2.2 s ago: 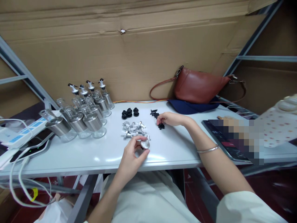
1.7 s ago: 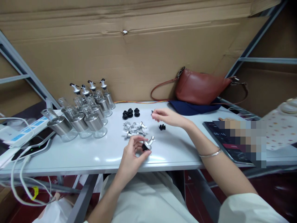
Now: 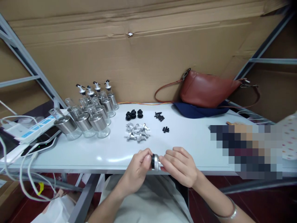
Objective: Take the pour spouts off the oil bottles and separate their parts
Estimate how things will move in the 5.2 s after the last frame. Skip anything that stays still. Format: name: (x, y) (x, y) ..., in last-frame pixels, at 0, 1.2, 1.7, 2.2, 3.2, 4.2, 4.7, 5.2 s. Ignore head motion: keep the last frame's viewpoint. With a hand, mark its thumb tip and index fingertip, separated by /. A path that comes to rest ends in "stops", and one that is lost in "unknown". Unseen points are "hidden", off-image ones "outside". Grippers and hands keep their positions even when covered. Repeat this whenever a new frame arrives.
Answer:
silver metal pour spout: (157, 163) (153, 145) (149, 143) (148, 141) (149, 145) (149, 145) (152, 147) (152, 147)
black rubber stopper: (153, 162) (127, 114) (123, 115) stops
glass oil bottle with steel sleeve: (97, 107) (97, 107) (97, 107) (97, 107) hidden hidden (66, 132) (82, 127)
silver metal pour spout: (90, 92) (90, 92) (90, 92) (90, 92) (90, 92) (64, 102) (44, 109) (70, 107)
black spout flip lever: (89, 87) (89, 87) (89, 87) (89, 87) (89, 87) (57, 96) (33, 103) (67, 105)
left hand: (150, 153)/(149, 166) (121, 113)/(124, 113) (135, 124)/(137, 118) (144, 143)/(145, 129) (111, 100)/(112, 92) unknown
right hand: (163, 165)/(156, 165) (158, 146)/(153, 144) (156, 150)/(153, 149) (153, 153)/(147, 143) (157, 149)/(150, 146) (155, 152)/(149, 146) stops

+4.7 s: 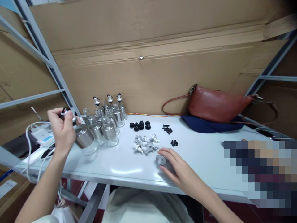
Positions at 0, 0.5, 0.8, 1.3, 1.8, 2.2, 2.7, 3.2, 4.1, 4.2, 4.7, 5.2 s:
silver metal pour spout: (161, 160) (161, 160) (160, 160) (156, 155) (157, 155) hidden hidden hidden (155, 154) stops
glass oil bottle with steel sleeve: (85, 138) (96, 134) (98, 132) (96, 144) (146, 168) (157, 164) (159, 165) (160, 172) (104, 158) (92, 147) (95, 134) (98, 132)
silver metal pour spout: (71, 117) (88, 116) (91, 115) (86, 126) (144, 144) (158, 141) (159, 141) (165, 143) (197, 172) (176, 162) (171, 160) (170, 163)
black spout flip lever: (64, 112) (85, 114) (90, 111) (84, 120) (143, 137) (158, 133) (160, 134) (165, 136) (199, 160) (173, 153) (169, 153) (168, 155)
left hand: (76, 109)/(63, 112) (89, 114)/(85, 113) (95, 115)/(89, 114) (92, 130)/(91, 124) (147, 153)/(146, 136) (162, 149)/(160, 137) (161, 146)/(165, 135) (163, 151)/(168, 137) (85, 143)/(100, 129) (72, 129)/(83, 120) (88, 117)/(86, 115) (139, 147)/(132, 133)
right hand: (163, 165)/(158, 155) (162, 166)/(156, 156) (165, 165)/(161, 161) (163, 167)/(157, 162) (166, 165)/(158, 163) (173, 161)/(164, 163) (162, 144)/(154, 138) (168, 150)/(159, 145) (194, 178)/(185, 169) (180, 166)/(175, 167) (174, 160)/(170, 166) (174, 164)/(170, 165)

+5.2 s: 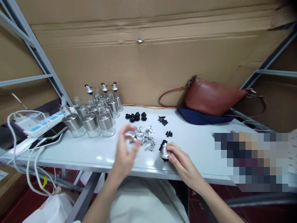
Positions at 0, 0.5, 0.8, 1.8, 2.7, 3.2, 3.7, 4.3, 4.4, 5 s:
silver metal pour spout: (164, 152) (160, 155) (159, 158) (165, 165) (162, 158) (161, 158) (160, 160) (161, 160) (160, 158) (158, 156)
black rubber stopper: (165, 159) (159, 160) (155, 160) (160, 166) (158, 162) (156, 162) (154, 162) (155, 164) (155, 161) (153, 158)
black spout flip lever: (163, 145) (161, 149) (163, 152) hidden (171, 124) (168, 125) hidden hidden hidden hidden
small black spout tip: hidden hidden hidden hidden (166, 152) (165, 150) (166, 155) (167, 155) (166, 151) (174, 142)
left hand: (134, 138)/(128, 124) (160, 161)/(165, 148) (160, 163)/(165, 153) (166, 174)/(162, 169) (166, 167)/(165, 159) (164, 167)/(164, 158) (158, 168)/(163, 160) (158, 168)/(156, 164) (158, 165)/(157, 160) (158, 162)/(162, 155)
right hand: (168, 153)/(164, 155) (164, 157)/(162, 150) (164, 156)/(161, 146) (166, 157)/(168, 169) (175, 121)/(172, 124) (174, 124)/(170, 126) (165, 151)/(164, 159) (166, 150)/(173, 163) (168, 149)/(170, 159) (177, 139)/(175, 143)

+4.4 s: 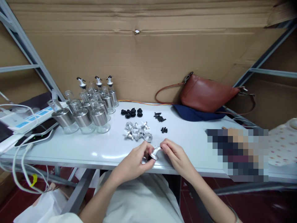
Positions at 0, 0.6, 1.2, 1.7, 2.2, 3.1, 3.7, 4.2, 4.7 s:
black rubber stopper: (149, 157) (148, 153) (149, 153) (149, 153) (150, 151) (153, 151) (154, 155) (153, 150) (151, 155)
small black spout tip: (161, 147) (169, 137) (169, 137) (166, 134) (167, 132) hidden hidden hidden hidden
left hand: (152, 160)/(151, 156) (153, 157)/(156, 150) (153, 156)/(155, 152) (153, 156)/(155, 151) (151, 154)/(152, 151) (155, 155)/(157, 152) (154, 158)/(153, 157) (153, 152)/(156, 152) (150, 152)/(149, 153)
right hand: (162, 144)/(165, 154) (172, 135)/(170, 139) (178, 143)/(170, 143) (176, 142)/(165, 137) (160, 150)/(157, 152) (160, 149)/(166, 160) (158, 152)/(164, 162) (160, 150)/(162, 159) (159, 156)/(156, 159)

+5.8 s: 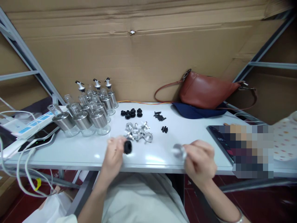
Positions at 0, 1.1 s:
silver metal pour spout: (179, 151) (153, 148)
black rubber stopper: (128, 147) (125, 114)
left hand: (124, 139)/(128, 152) (122, 116)/(124, 114)
right hand: (181, 150)/(175, 148) (160, 147)/(156, 146)

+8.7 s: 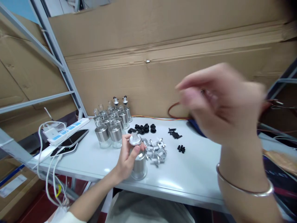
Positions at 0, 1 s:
glass oil bottle with steel sleeve: (138, 163) (150, 170)
silver pour spout with black lever: (135, 139) (151, 145)
left hand: (138, 146)/(135, 142) (150, 155)/(153, 146)
right hand: (177, 98)/(166, 99) (151, 142)/(152, 148)

